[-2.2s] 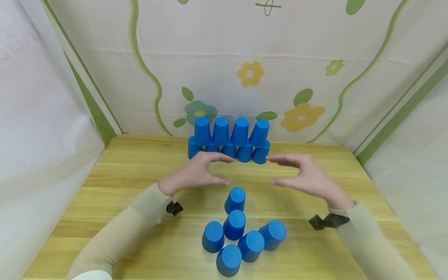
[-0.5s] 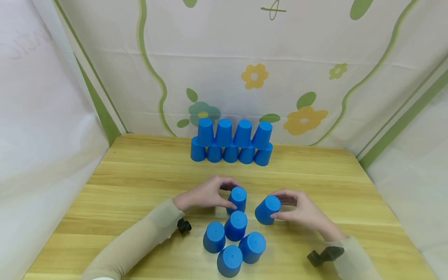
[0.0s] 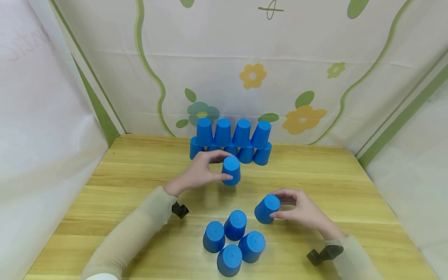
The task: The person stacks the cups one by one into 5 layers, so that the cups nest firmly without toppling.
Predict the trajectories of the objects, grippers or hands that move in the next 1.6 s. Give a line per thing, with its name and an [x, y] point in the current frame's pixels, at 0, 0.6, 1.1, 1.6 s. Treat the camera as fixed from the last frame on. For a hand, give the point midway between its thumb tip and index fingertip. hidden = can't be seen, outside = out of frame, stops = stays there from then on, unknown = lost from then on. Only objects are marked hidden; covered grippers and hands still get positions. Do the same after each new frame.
blue plastic cup: [231, 171] [218, 115] [218, 104] [214, 110]
left hand: [232, 168] [216, 109] [217, 96] [214, 101]

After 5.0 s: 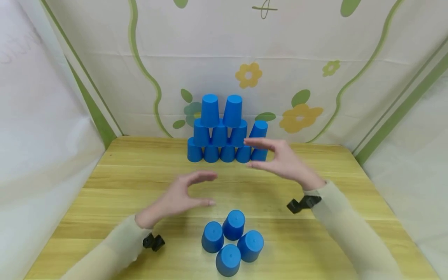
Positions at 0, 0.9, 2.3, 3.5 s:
blue plastic cup: [234, 225] [234, 225] [262, 125] [255, 113]
blue plastic cup: [213, 236] [213, 236] hidden [204, 160]

